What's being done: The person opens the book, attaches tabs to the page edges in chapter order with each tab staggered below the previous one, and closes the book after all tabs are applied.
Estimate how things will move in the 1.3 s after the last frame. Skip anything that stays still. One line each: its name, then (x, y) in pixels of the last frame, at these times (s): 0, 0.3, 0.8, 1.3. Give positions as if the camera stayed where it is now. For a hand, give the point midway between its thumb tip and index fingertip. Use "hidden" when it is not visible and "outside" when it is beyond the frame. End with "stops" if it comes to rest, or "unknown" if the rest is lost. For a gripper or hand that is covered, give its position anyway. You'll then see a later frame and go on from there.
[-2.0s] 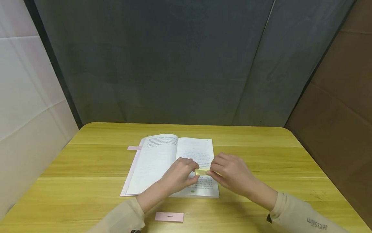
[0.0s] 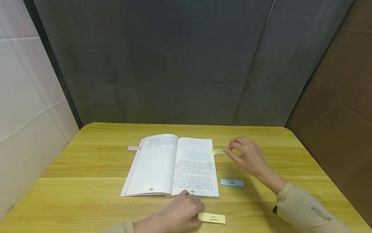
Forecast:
left hand: (192, 216) (191, 218) (195, 201) (194, 165)

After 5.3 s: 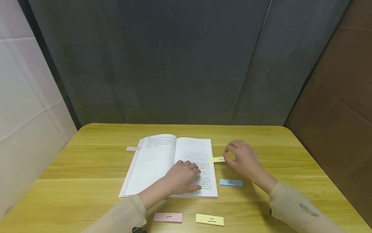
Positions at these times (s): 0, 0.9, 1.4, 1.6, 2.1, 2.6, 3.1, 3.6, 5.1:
single yellow sticky tab: (219, 159) (219, 159) (219, 159) (218, 161) (191, 136) (138, 152) (131, 158) stops
left hand: (192, 179) (173, 187) (171, 185) (170, 184) (167, 176) (156, 176) (165, 187) (170, 190) (163, 177)
right hand: (216, 154) (202, 194) stops

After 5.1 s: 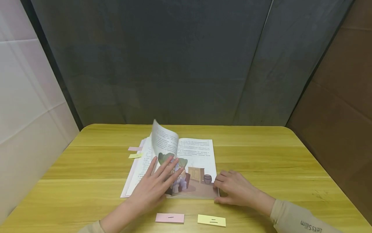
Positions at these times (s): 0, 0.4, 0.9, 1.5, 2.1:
left hand: (165, 178) (168, 182) (175, 188) (173, 187) (171, 184)

